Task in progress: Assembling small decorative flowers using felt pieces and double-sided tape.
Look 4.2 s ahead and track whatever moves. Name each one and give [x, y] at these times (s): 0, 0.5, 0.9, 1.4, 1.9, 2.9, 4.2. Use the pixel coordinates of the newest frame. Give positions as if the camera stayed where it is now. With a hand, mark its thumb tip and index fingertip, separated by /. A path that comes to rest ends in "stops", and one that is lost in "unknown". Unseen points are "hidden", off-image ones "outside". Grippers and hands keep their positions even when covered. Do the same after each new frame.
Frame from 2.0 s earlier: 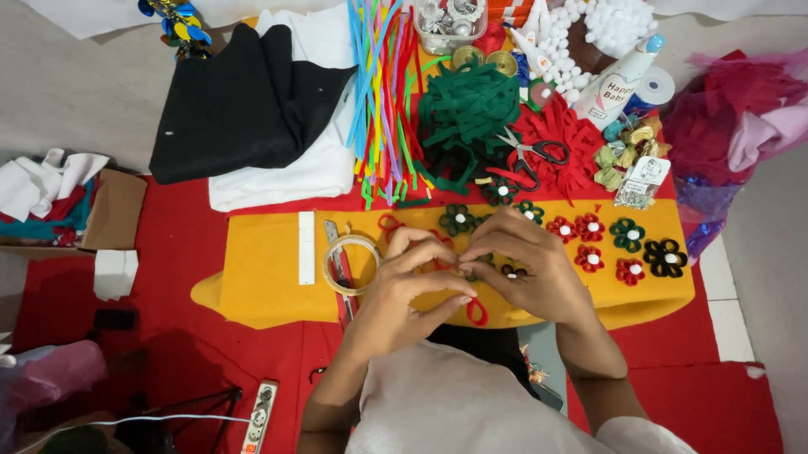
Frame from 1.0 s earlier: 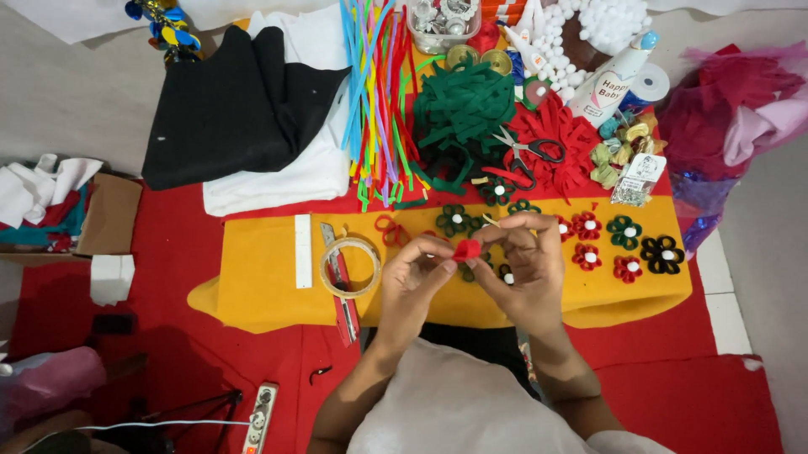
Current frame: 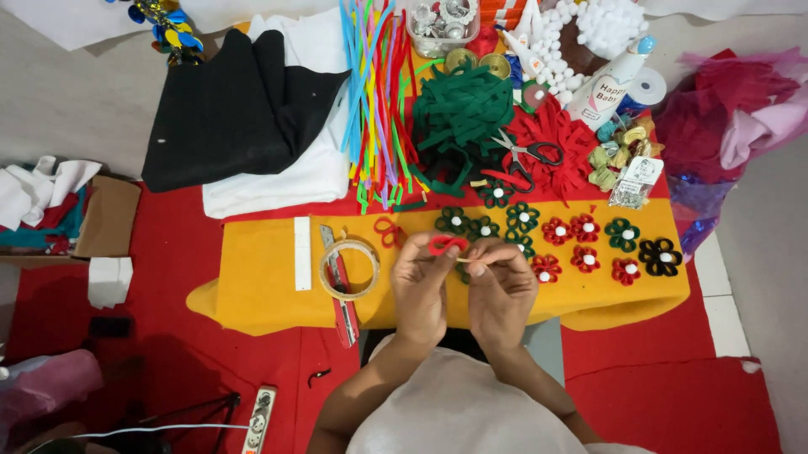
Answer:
red felt loop petal: [447, 245] [456, 256] [461, 263] [450, 272] [446, 276] [458, 275] [423, 249]
left hand: [459, 246]/[448, 240] [469, 254]/[458, 247] [484, 268]/[464, 256] [469, 267]/[461, 264] [465, 273]/[455, 270] [469, 284]/[458, 260] [422, 265]/[420, 243]
right hand: [469, 259]/[479, 264] [476, 248]/[487, 253] [477, 249]/[490, 256] [490, 256]/[486, 259] [477, 265]/[475, 264] [473, 271]/[472, 267] [438, 241]/[433, 238]

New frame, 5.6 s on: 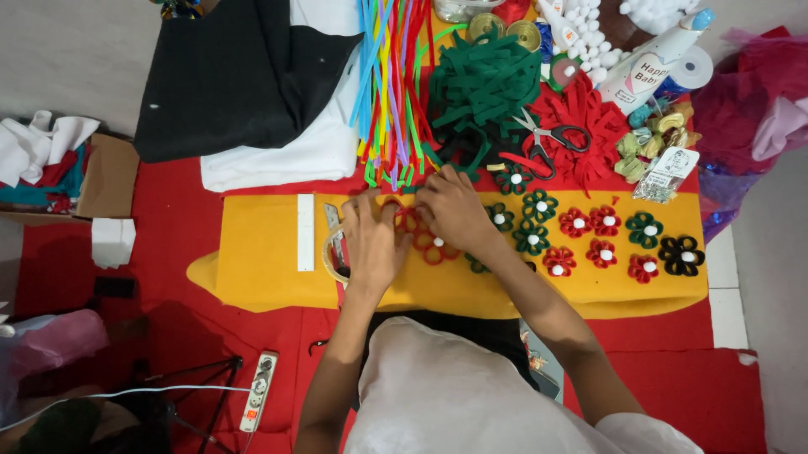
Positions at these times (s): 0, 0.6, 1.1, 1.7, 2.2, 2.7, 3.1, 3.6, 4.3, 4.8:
roll of yellow double-sided tape: [343, 253] [343, 253] [343, 253] [343, 253] [343, 253] [356, 249] [356, 259] [353, 262] [357, 255] [407, 258]
red felt strip: hidden hidden hidden hidden hidden hidden hidden [589, 88] [522, 139] [509, 154]
left hand: [406, 237]/[394, 208] [404, 239]/[394, 205] [412, 234]/[401, 197] [410, 234]/[399, 198] [410, 238]/[402, 196] [374, 252]/[364, 220] [363, 265]/[352, 236] [362, 281]/[351, 253] [377, 281]/[356, 236] [425, 303]/[384, 215]
right hand: [420, 211]/[422, 206] [428, 210]/[429, 204] [426, 212]/[426, 207] [422, 218]/[419, 207] [423, 206]/[423, 211] [570, 144]/[558, 140] [607, 98]/[587, 88] [593, 91]/[592, 98] [545, 129]/[543, 107] [543, 161]/[567, 136]

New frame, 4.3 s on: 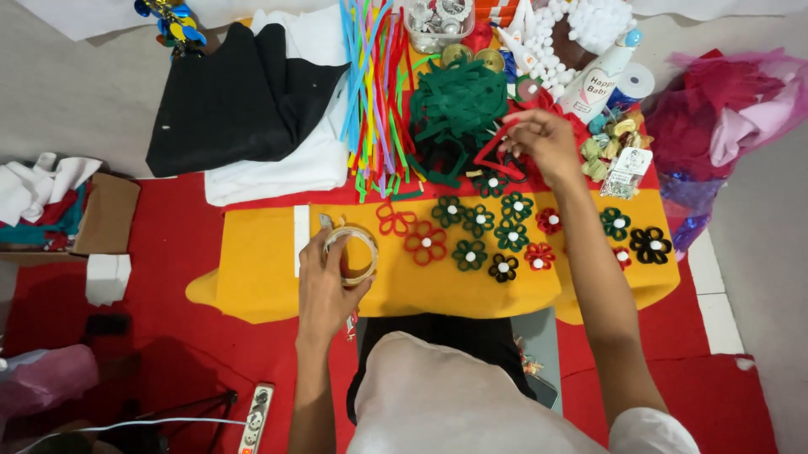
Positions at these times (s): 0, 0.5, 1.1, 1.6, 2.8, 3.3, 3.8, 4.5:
roll of yellow double-sided tape: [350, 256] [395, 247] [409, 244] [427, 253] [428, 268] [427, 273] [430, 283] [440, 286]
black-handled scissors: [511, 151] [518, 145] [577, 92] [559, 149] [474, 199] [475, 204] [483, 212] [492, 213]
red felt strip: [492, 144] [483, 158] stops
left hand: [370, 280]/[348, 237] [413, 286]/[372, 208] [422, 282]/[392, 205] [435, 289]/[421, 212] [425, 304]/[431, 218] [423, 311]/[428, 223] [424, 321]/[431, 234] [432, 325]/[444, 240]
right hand: [513, 135]/[509, 117] [517, 168]/[536, 146] [562, 120]/[606, 83] [561, 173]/[586, 133] [437, 221]/[445, 195] [438, 231]/[437, 206] [447, 243]/[460, 219] [457, 233]/[464, 223]

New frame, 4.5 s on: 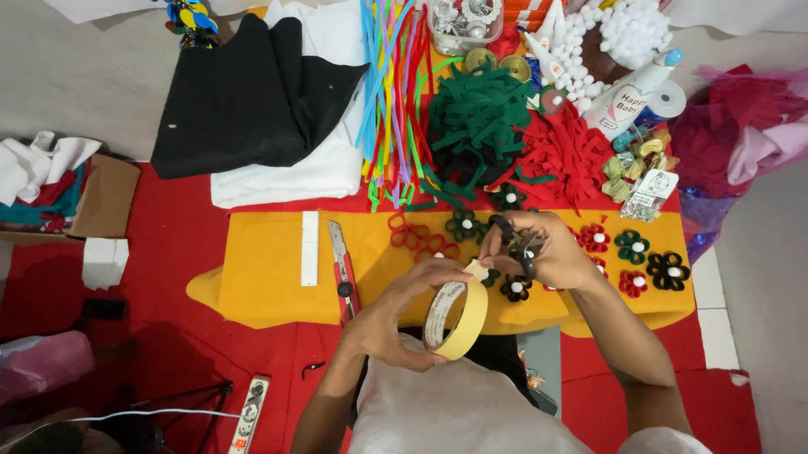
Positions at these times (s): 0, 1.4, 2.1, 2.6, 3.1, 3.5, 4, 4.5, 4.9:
roll of yellow double-sided tape: [456, 317] [446, 320] [449, 320] [448, 321] [421, 340] [434, 333] [417, 320] [434, 326] [434, 334]
black-handled scissors: [516, 245] [582, 175] [509, 291] [505, 288] [511, 273] [504, 283] [497, 276] [507, 269] [504, 261]
small piece of double-sided tape: hidden hidden [470, 270] [466, 270] [465, 258] [454, 272] [447, 270] [463, 272] [465, 263]
left hand: [449, 364]/[466, 275] [437, 359]/[455, 281] [445, 362]/[462, 282] [441, 361]/[461, 281] [402, 379]/[441, 297] [414, 369]/[456, 287] [399, 358]/[433, 272] [413, 364]/[453, 279] [413, 372]/[456, 287]
right hand: [477, 263]/[486, 253] [588, 187]/[590, 180] [499, 340]/[522, 292] [501, 334]/[521, 291] [506, 287]/[533, 283] [503, 296]/[522, 289] [512, 291]/[515, 281] [465, 272]/[482, 264] [466, 262]/[483, 252]

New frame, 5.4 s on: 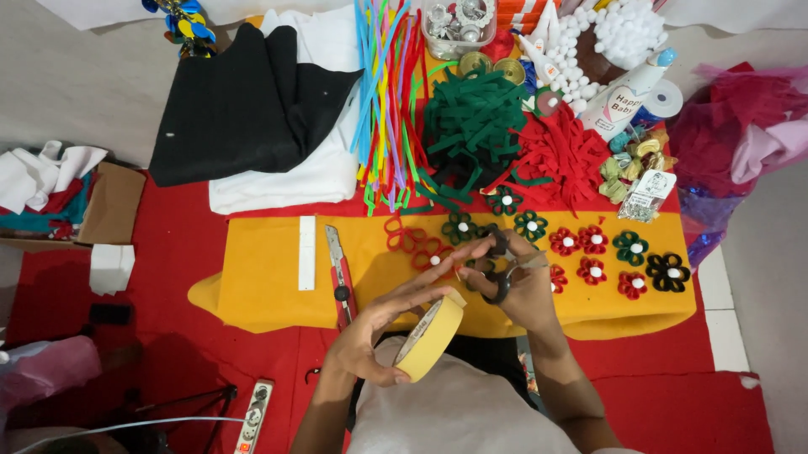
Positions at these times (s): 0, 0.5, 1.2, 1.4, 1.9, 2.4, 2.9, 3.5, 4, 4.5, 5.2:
roll of yellow double-sided tape: [429, 338] [438, 341] [430, 339] [433, 340] [434, 334] [431, 336] [427, 346] [430, 340] [419, 329] [411, 341] [347, 323]
black-handled scissors: [505, 265] [499, 264] [496, 268] [493, 269] [492, 275] [499, 263] [503, 262] [498, 266] [546, 258] [486, 270] [416, 263]
small piece of double-sided tape: [457, 270] [462, 264] [458, 268] [458, 269] [457, 281] [460, 276] [464, 277] [464, 290] [450, 281] [444, 273] [398, 259]
left hand: [409, 377]/[448, 289] [423, 379]/[460, 292] [417, 377]/[452, 292] [421, 377]/[453, 291] [423, 369]/[449, 288] [414, 375]/[456, 288] [401, 379]/[458, 301] [411, 377]/[456, 295] [406, 368]/[443, 286] [388, 380]/[438, 284] [334, 376]/[360, 263]
right hand: [460, 269]/[474, 256] [464, 263]/[473, 255] [460, 268]/[473, 257] [459, 270]/[469, 259] [457, 281]/[461, 268] [456, 271]/[475, 258] [461, 276]/[475, 259] [461, 284]/[474, 263] [496, 268]/[510, 250] [445, 276]/[455, 263] [406, 276]/[406, 260]

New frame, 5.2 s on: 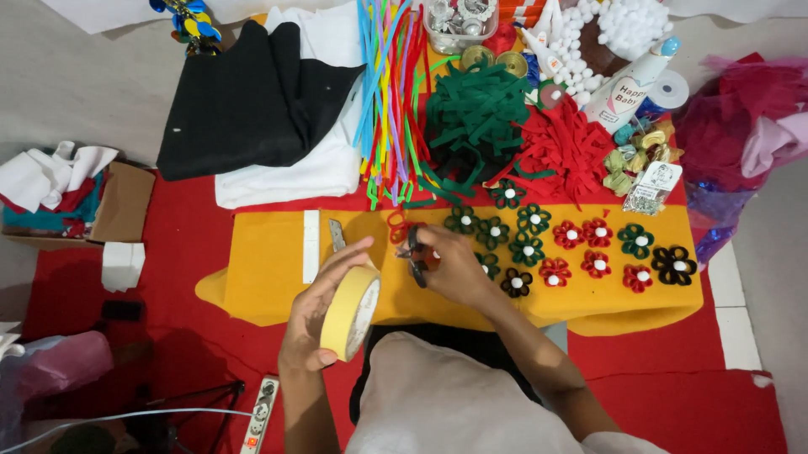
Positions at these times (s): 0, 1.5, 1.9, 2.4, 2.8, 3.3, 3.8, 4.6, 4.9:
roll of yellow double-sided tape: [350, 313] [434, 307] [439, 322] [434, 310] [448, 319] [447, 323] [347, 254] [331, 254] [331, 254]
black-handled scissors: [419, 256] [492, 261] [509, 265] [521, 272] [508, 308] [510, 297] [520, 259] [496, 288] [497, 306]
small piece of double-sided tape: hidden hidden hidden hidden [470, 279] [469, 282] [488, 231] [455, 280] [429, 265]
left hand: [337, 364]/[363, 254] [438, 360]/[427, 235] [472, 314]/[472, 294] [463, 277]/[462, 290] [471, 287]/[472, 291] [471, 293]/[469, 302] [320, 224]/[339, 226] [454, 281]/[452, 274] [423, 261]/[425, 264]
right hand: [409, 269]/[409, 253] [443, 270]/[453, 262] [463, 279]/[471, 272] [501, 328]/[517, 270] [496, 347]/[521, 312] [508, 322]/[529, 310] [525, 277]/[537, 281] [504, 307]/[518, 293] [516, 323]/[520, 308]

